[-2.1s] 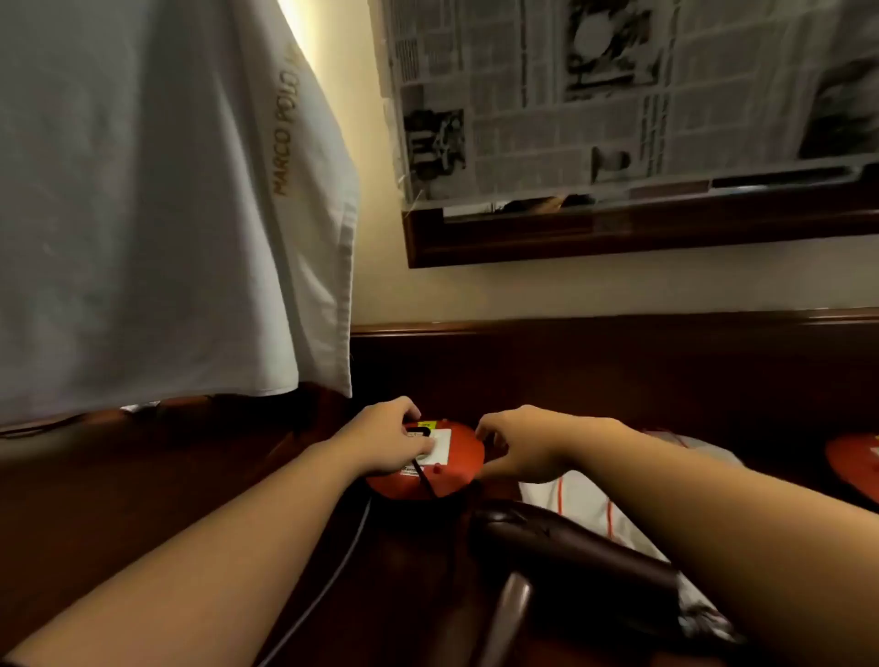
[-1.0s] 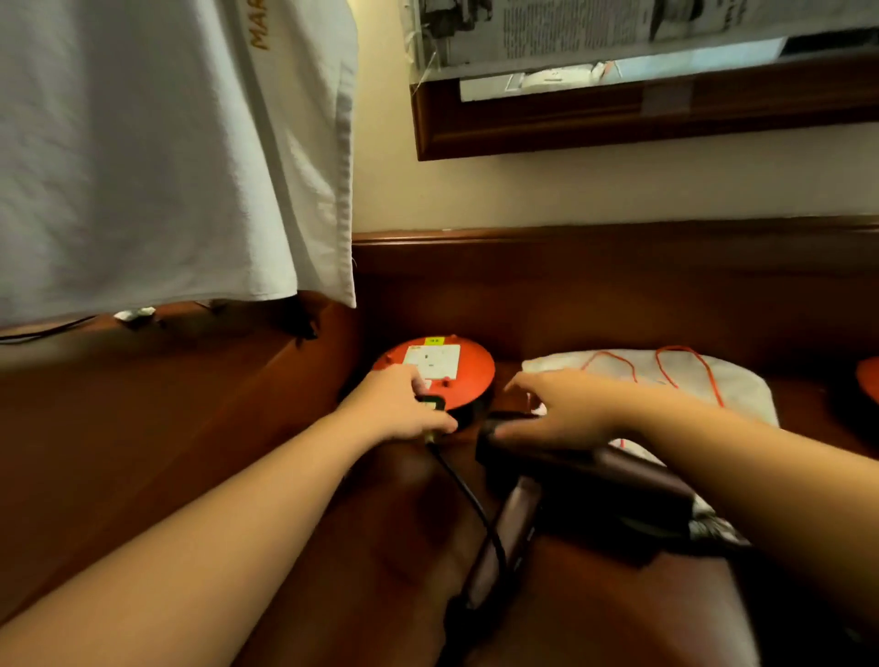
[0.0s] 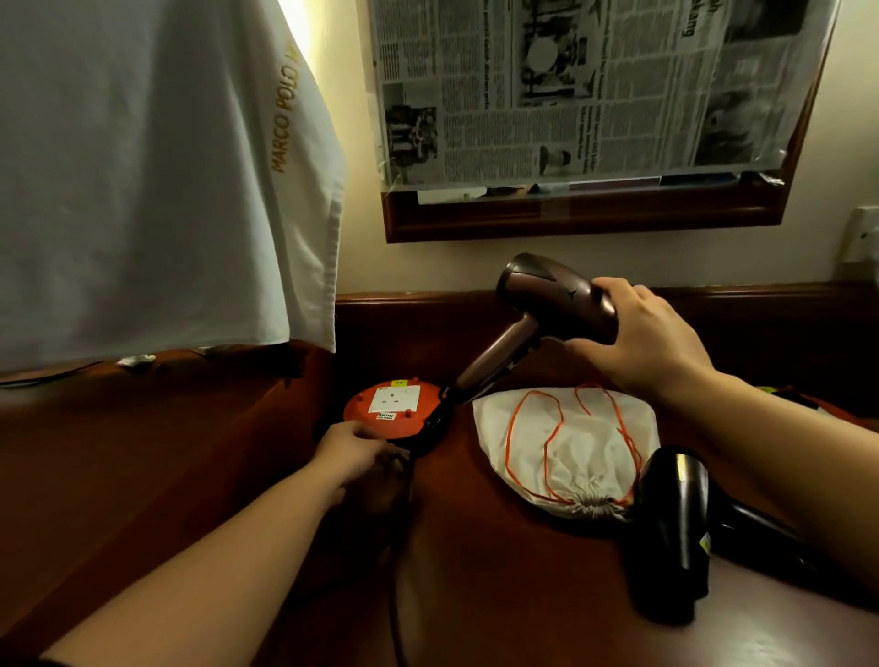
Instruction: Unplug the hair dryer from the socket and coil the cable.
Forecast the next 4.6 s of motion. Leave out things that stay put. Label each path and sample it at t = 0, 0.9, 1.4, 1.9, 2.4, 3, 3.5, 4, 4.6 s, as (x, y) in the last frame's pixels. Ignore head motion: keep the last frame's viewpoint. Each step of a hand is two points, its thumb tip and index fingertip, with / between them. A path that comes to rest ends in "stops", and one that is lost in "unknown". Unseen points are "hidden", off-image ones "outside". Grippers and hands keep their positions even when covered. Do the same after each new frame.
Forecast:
purple-brown hair dryer: (547, 300) (547, 347) (570, 334) (548, 346) (480, 388) (371, 384) (418, 379) (355, 356) (450, 384)
left hand: (389, 448)/(385, 441) (473, 381)/(462, 361) (372, 377)/(356, 366) (397, 465)/(395, 458) (493, 387)/(468, 389) (391, 378)/(319, 369) (439, 376)/(365, 367) (381, 356)/(304, 344) (479, 391)/(415, 366)
right hand: (568, 341)/(596, 280) (560, 391)/(592, 338) (589, 382)/(619, 324) (567, 374)/(583, 349) (506, 399)/(496, 416) (571, 420)/(558, 434) (495, 395)/(490, 417) (541, 439)/(522, 454) (481, 408)/(486, 437)

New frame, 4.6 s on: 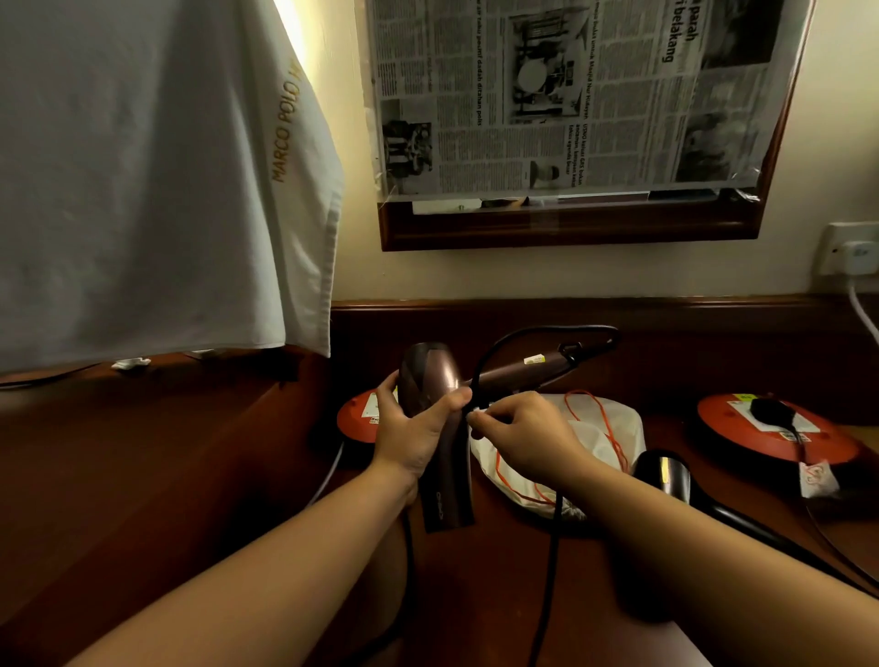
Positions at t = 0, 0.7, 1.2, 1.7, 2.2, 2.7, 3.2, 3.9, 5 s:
purple-brown hair dryer: (442, 388) (454, 393) (448, 390) (432, 388) (434, 416) (419, 355) (427, 389) (413, 397) (373, 351)
left hand: (470, 393)/(408, 370) (495, 415)/(443, 384) (494, 398)/(429, 386) (462, 408)/(413, 373) (460, 450)/(424, 390) (448, 369)/(393, 338) (454, 413)/(411, 356) (434, 425)/(403, 353) (404, 370)/(348, 298)
right hand: (471, 410)/(476, 438) (479, 427)/(485, 447) (471, 426)/(480, 440) (496, 446)/(519, 472) (516, 385)/(529, 400) (456, 442)/(466, 474) (497, 356)/(526, 368) (500, 377)/(512, 390) (480, 342)/(487, 362)

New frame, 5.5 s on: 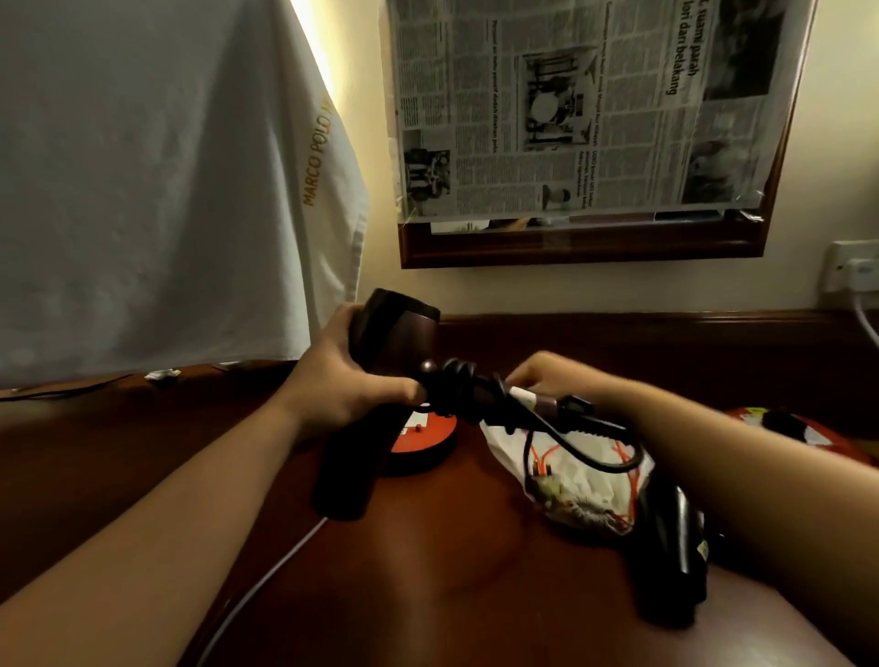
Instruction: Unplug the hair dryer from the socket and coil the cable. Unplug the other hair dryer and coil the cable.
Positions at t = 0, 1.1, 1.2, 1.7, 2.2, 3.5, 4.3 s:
purple-brown hair dryer: (405, 369) (398, 409) (398, 409) (396, 435) (355, 546) (440, 549) (440, 549)
left hand: (420, 395)/(390, 317) (419, 435)/(384, 359) (420, 436)/(380, 373) (422, 430)/(380, 394) (394, 520)/(345, 504) (681, 490)/(665, 462) (771, 453)/(763, 433)
right hand: (547, 504)/(565, 511) (531, 359)/(498, 323) (523, 388)/(495, 349) (462, 456)/(468, 410) (414, 549)/(448, 538) (716, 472)/(723, 452) (767, 422)/(795, 418)

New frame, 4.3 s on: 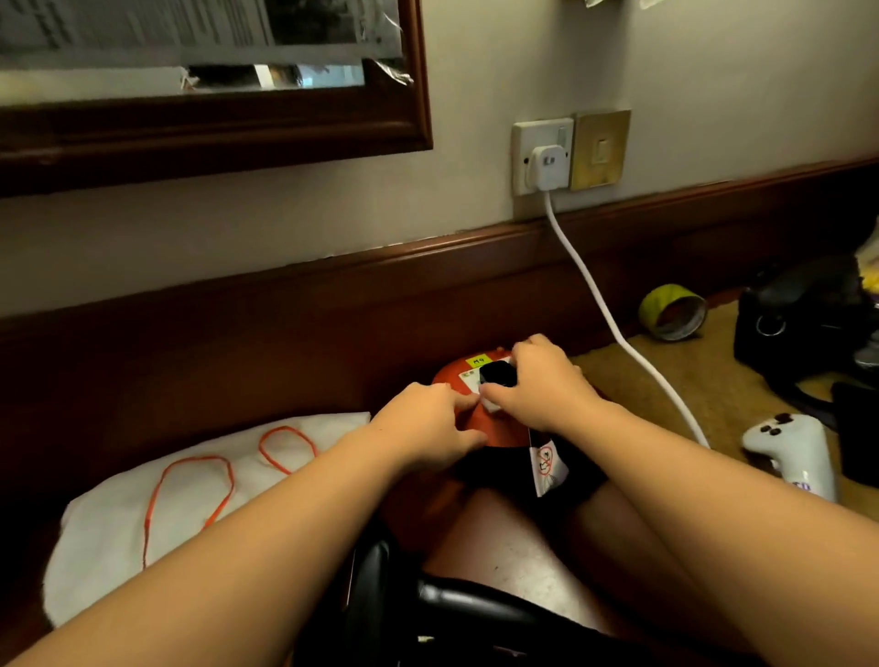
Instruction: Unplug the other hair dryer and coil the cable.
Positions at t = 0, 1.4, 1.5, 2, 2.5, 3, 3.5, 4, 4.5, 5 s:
black hair dryer: (391, 598) (71, 388) outside outside (162, 549) (155, 594) (148, 581) (94, 595) outside outside
left hand: (487, 431)/(481, 398) (57, 408)/outside outside outside (67, 631)/outside outside outside outside outside outside
right hand: (482, 383)/(510, 366) (553, 520)/(575, 552) (553, 549)/(575, 597) (363, 567)/(337, 580) outside outside outside outside outside (210, 614)/outside

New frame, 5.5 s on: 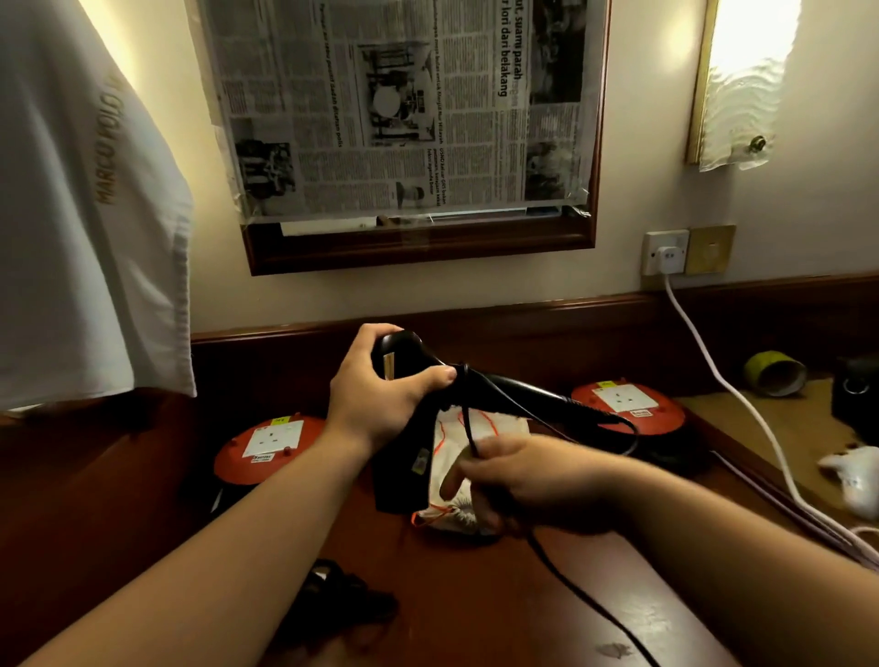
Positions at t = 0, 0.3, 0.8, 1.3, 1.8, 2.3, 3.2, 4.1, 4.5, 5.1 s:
black hair dryer: (416, 396) (427, 426) (414, 394) (415, 418) (411, 399) (391, 396) (403, 400) (394, 372) (364, 360) (387, 370)
left hand: (451, 368)/(406, 337) (470, 425)/(446, 371) (448, 381)/(408, 336) (459, 415)/(428, 356) (442, 377)/(404, 338) (432, 386)/(387, 340) (442, 395)/(407, 337) (431, 369)/(399, 305) (396, 344)/(343, 305) (416, 369)/(376, 310)
right hand: (458, 468)/(452, 500) (504, 448)/(520, 463) (461, 465)/(451, 484) (496, 409)/(515, 424) (471, 461)/(458, 477) (492, 415)/(489, 443) (520, 397)/(540, 408) (526, 391)/(549, 405) (526, 363)/(517, 378) (547, 381)/(571, 387)

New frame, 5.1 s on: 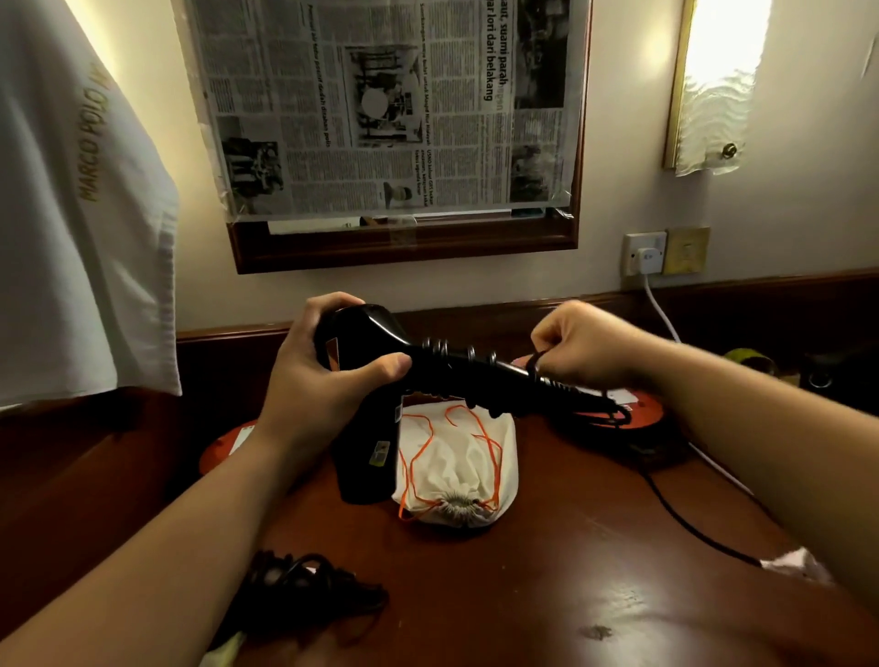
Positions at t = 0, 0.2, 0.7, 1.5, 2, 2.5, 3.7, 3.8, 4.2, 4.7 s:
black hair dryer: (378, 364) (374, 361) (365, 337) (339, 335) (370, 347) (344, 341) (412, 424) (432, 434) (573, 507) (606, 516)
left hand: (406, 363)/(367, 306) (401, 357)/(360, 303) (390, 308)/(336, 272) (368, 320)/(310, 279) (393, 344)/(362, 286) (371, 326)/(312, 291) (437, 404)/(404, 360) (465, 414)/(430, 370) (622, 489)/(579, 472) (620, 486)/(581, 458)
right hand: (532, 375)/(554, 381) (519, 335)/(523, 353) (458, 378)/(447, 414) (490, 352)/(475, 368) (502, 360)/(508, 372) (478, 340)/(469, 343) (472, 412)/(454, 374) (484, 451)/(474, 387) (611, 531)/(607, 452) (632, 527)/(641, 471)

